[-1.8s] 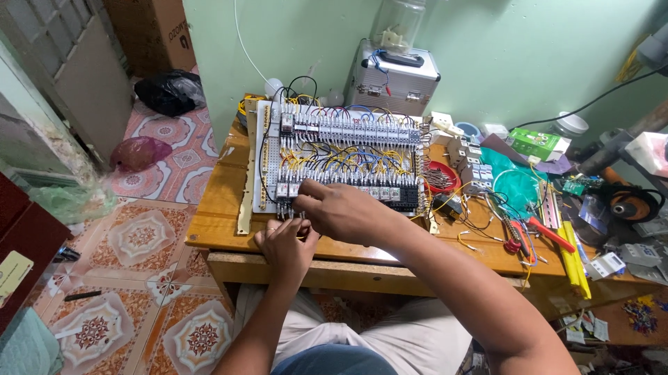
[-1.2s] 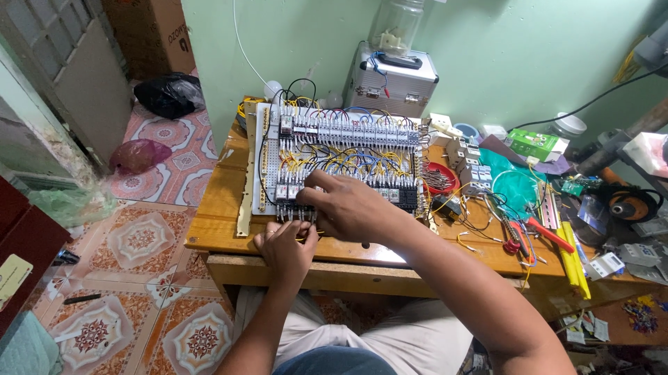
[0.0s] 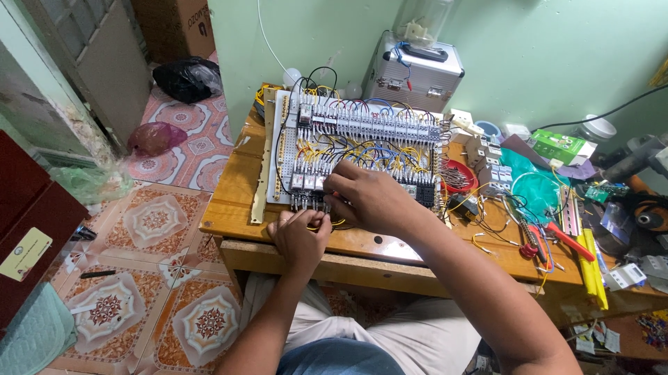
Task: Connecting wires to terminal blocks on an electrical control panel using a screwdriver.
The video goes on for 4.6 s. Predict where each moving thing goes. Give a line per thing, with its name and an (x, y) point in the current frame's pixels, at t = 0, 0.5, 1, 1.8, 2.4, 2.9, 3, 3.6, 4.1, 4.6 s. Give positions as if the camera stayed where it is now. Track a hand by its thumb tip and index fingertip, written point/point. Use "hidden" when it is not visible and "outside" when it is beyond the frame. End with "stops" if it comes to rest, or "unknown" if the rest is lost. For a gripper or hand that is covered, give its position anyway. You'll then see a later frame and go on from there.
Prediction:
orange and blue screwdriver: (335, 196) (335, 198) (335, 198) (335, 201) (335, 193) (336, 191) (336, 191) (338, 189) (391, 231) (390, 236)
black wire with white ferrules: hidden hidden hidden hidden hidden hidden hidden (346, 229) (346, 229) (361, 223)
left hand: (328, 218)/(323, 216) (328, 217)/(325, 216) (327, 218)/(324, 217) (327, 217)/(324, 216) (324, 214)/(320, 214) (326, 216)/(321, 217) (326, 216)/(321, 216) (329, 221)/(322, 219) (316, 217)/(307, 208) (342, 213)/(338, 213)
right hand: (330, 199)/(330, 193) (325, 203)/(329, 196) (326, 203)/(330, 197) (332, 203)/(328, 193) (334, 199)/(339, 186) (336, 201)/(332, 186) (337, 201)/(336, 186) (334, 197)/(339, 187) (406, 219)/(406, 221) (403, 225)/(402, 227)

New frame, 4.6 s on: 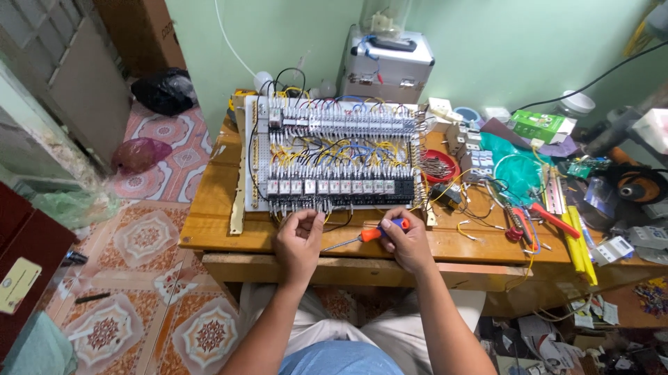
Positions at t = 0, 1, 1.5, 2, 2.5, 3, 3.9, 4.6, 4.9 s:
orange and blue screwdriver: (373, 233) (370, 234) (369, 233) (368, 234) (368, 235) (385, 244) (368, 229) stops
left hand: (320, 215)/(316, 216) (334, 220)/(330, 224) (327, 217)/(325, 221) (332, 219)/(329, 220) (336, 217)/(331, 217) (337, 219)/(333, 222) (342, 222)/(338, 224) stops
right hand: (384, 221)/(384, 223) (379, 223)/(380, 222) (379, 223)/(379, 223) (379, 223)/(379, 223) (378, 223)/(379, 223) (386, 204)/(383, 224) (349, 219)/(349, 220) stops

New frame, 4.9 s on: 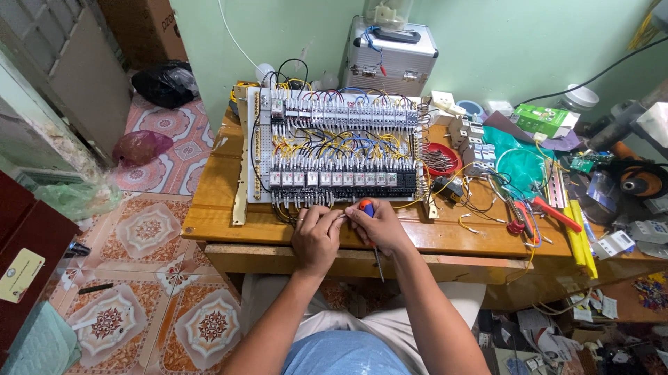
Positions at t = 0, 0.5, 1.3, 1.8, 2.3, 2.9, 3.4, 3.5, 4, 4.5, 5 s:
orange and blue screwdriver: (369, 221) (376, 234) (378, 233) (378, 238) (384, 182) (368, 178) (361, 195) (366, 191) (374, 186) (376, 184) (358, 186)
right hand: (349, 211)/(349, 216) (357, 203)/(358, 208) (361, 205)/(362, 208) (369, 213)/(360, 206) (366, 187)/(372, 174) (350, 182)/(354, 174) (349, 203)/(357, 195) (352, 197)/(358, 187) (357, 190)/(363, 183) (360, 187)/(366, 181) (345, 189)/(352, 180)

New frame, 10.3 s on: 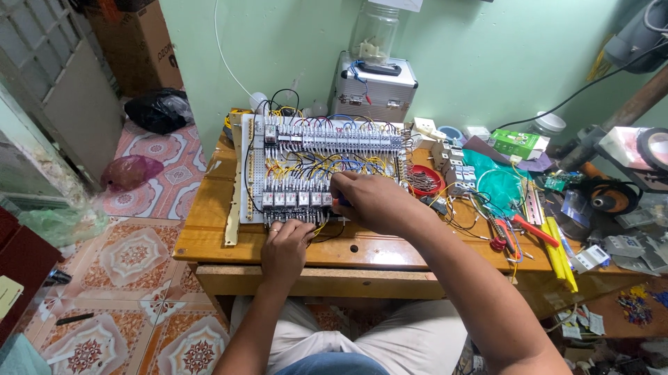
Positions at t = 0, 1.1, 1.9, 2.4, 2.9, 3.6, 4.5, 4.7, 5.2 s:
orange and blue screwdriver: (337, 200) (331, 201) (480, 228) (435, 258) (344, 280) (377, 228) (290, 193) (283, 196) (274, 208)
yellow wire with white ferrules: (320, 227) (312, 236) (329, 226) (320, 233) (312, 236) (309, 233) (303, 235) (303, 235) (294, 243)
left hand: (313, 233)/(313, 230) (304, 234)/(320, 233) (318, 237)/(321, 230) (311, 241)/(311, 234) (320, 279)/(321, 274) (279, 220)/(278, 221) (273, 228)/(271, 235) stops
right hand: (339, 210)/(337, 196) (324, 205)/(328, 195) (465, 235)/(469, 234) (426, 265)/(426, 265) (331, 288)/(332, 282) (354, 234)/(355, 225) (280, 205)/(281, 189) (273, 207)/(275, 192) (274, 218)/(268, 205)

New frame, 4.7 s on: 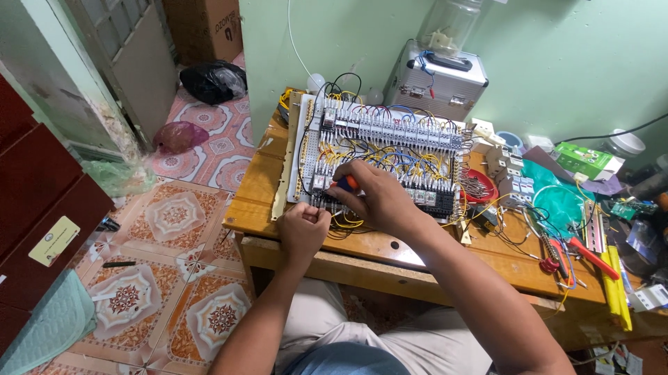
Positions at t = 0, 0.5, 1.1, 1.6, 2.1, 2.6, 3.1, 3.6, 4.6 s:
orange and blue screwdriver: (345, 183) (334, 194) hidden hidden hidden hidden hidden (326, 192) hidden
right hand: (334, 193)/(337, 179) (333, 204)/(330, 190) (323, 200)/(313, 183) (324, 190)/(318, 176) (322, 192)/(322, 181) (315, 188)/(318, 179) (318, 188)/(319, 181) (322, 198)/(320, 189) (329, 191)/(330, 181)

